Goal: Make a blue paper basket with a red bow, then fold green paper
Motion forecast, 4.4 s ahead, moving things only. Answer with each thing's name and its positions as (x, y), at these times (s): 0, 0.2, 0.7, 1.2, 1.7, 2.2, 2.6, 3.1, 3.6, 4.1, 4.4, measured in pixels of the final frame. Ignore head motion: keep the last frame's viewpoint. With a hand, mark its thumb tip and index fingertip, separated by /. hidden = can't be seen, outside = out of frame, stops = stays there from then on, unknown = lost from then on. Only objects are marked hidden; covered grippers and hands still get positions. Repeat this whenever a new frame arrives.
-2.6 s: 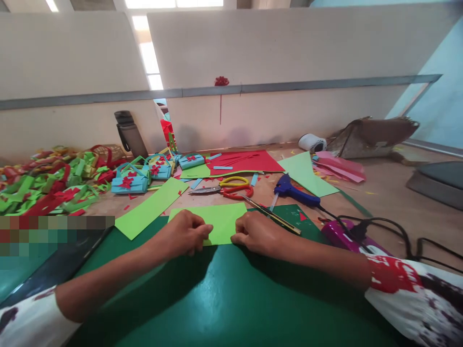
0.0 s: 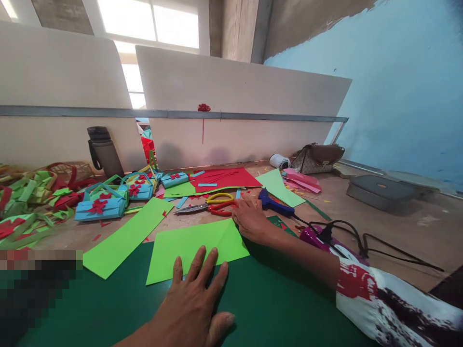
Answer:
lime green rectangular paper sheet: (198, 249) (198, 247) (197, 248) (199, 246) (198, 246) (199, 245) (212, 253) (192, 288) (209, 238) stops
left hand: (237, 315)/(229, 266) (236, 315)/(229, 266) (235, 313)/(231, 266) (235, 315)/(231, 266) (235, 312)/(231, 266) (235, 313)/(232, 267) (197, 247)/(205, 225) (207, 263)/(201, 256) (167, 229)/(192, 219) (169, 240)/(193, 231) (182, 242)/(192, 237)
right hand: (239, 221)/(234, 218) (232, 221)/(233, 216) (227, 219)/(232, 225) (227, 226)/(230, 228) (208, 228)/(217, 228) (205, 236)/(217, 229) (227, 226)/(225, 236) (228, 235)/(220, 243) (242, 217)/(235, 223) stops

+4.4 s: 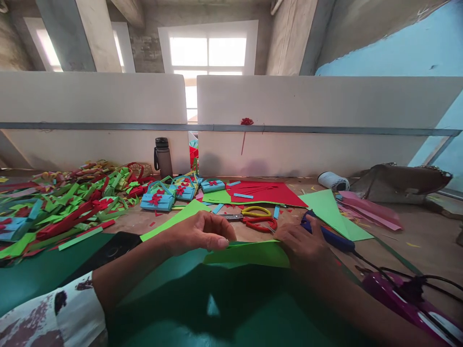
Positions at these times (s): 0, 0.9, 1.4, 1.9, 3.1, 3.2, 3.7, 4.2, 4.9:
lime green rectangular paper sheet: (247, 254) (246, 249) (245, 245) (254, 272) (238, 268) (238, 269) (247, 269) (242, 263) (240, 261)
left hand: (228, 246)/(233, 245) (228, 233)/(224, 235) (230, 223)/(223, 232) (251, 253)/(245, 269) (207, 217)/(205, 215) (211, 218)/(213, 203) (237, 324)/(241, 332) (232, 289)/(229, 304) (254, 304)/(253, 271)
right hand: (282, 236)/(274, 239) (283, 236)/(276, 241) (279, 238)/(270, 232) (282, 276)/(262, 266) (275, 306)/(270, 317) (275, 307)/(272, 319) (277, 316)/(290, 334) (268, 276)/(281, 295) (262, 277)/(273, 294)

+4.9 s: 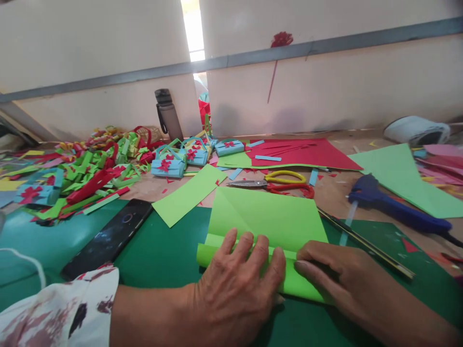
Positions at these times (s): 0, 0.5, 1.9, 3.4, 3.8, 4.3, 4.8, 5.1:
left hand: (283, 294)/(283, 254) (272, 284)/(272, 258) (265, 293)/(274, 256) (260, 280)/(274, 259) (253, 275)/(274, 259) (253, 280)/(273, 260) (256, 278)/(276, 261) (250, 277)/(278, 263)
right hand: (294, 260)/(308, 280) (296, 256)/(306, 272) (296, 260)/(304, 268) (316, 270)/(309, 257) (332, 275)/(330, 266) (338, 275)/(346, 278) (340, 272)/(345, 278) (337, 270)/(343, 276)

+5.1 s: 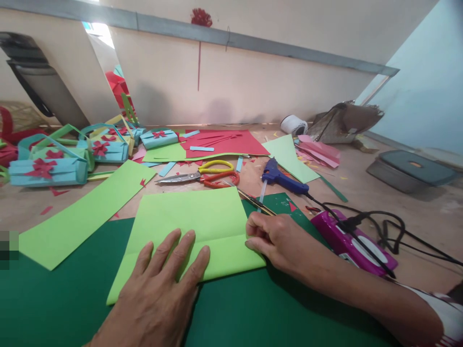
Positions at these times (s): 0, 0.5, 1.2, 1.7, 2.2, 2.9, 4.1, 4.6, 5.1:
lime green rectangular paper sheet: (191, 232) (191, 232) (194, 231) (194, 230) (195, 233) (194, 237) (201, 231) (201, 232) (201, 235)
left hand: (181, 283)/(209, 254) (182, 281)/(210, 255) (209, 303)/(212, 251) (209, 319)/(204, 249) (214, 333)/(200, 257) outside/(213, 280) outside/(226, 265) outside/(153, 282) (164, 324)/(164, 295)
right hand: (253, 240)/(256, 245) (252, 240)/(253, 246) (249, 265)/(217, 258) (251, 266)/(215, 259) (251, 265)/(215, 260) (260, 284)/(236, 271) (258, 270)/(238, 274) (270, 269)/(238, 270) (254, 268)/(238, 271)

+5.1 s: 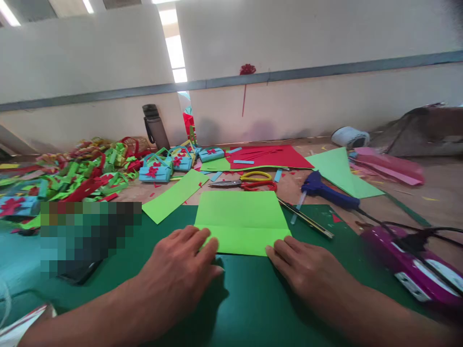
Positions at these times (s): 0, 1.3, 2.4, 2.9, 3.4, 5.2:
lime green rectangular paper sheet: (241, 222) (237, 221) (241, 222) (240, 222) (240, 223) (214, 252)
left hand: (217, 265)/(215, 254) (243, 289)/(253, 266) (216, 273)/(223, 260) (188, 269)/(196, 258) (188, 251)/(181, 256) (214, 192)/(215, 205)
right hand: (285, 258)/(270, 259) (340, 278)/(300, 265) (299, 259)/(274, 261) (300, 257)/(273, 260) (304, 260)/(288, 268) (288, 270)/(272, 266)

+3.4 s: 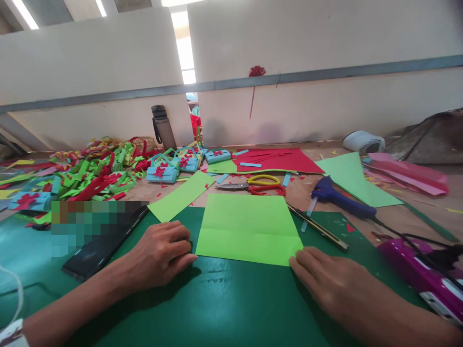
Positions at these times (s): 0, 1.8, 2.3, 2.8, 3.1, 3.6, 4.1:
lime green rectangular paper sheet: (248, 227) (224, 258) (235, 260) (247, 244) (245, 241) (237, 242) (243, 243)
left hand: (195, 254)/(188, 259) (223, 196)/(223, 208) (234, 219)/(235, 225) (240, 242)/(244, 253) (232, 243)/(240, 233) (266, 299)/(248, 260) (252, 278)/(253, 255)
right hand: (317, 271)/(299, 277) (302, 281)/(284, 276) (298, 285)/(300, 304) (278, 263)/(292, 282) (268, 242)/(282, 256) (265, 244)/(281, 257) (268, 244)/(278, 255)

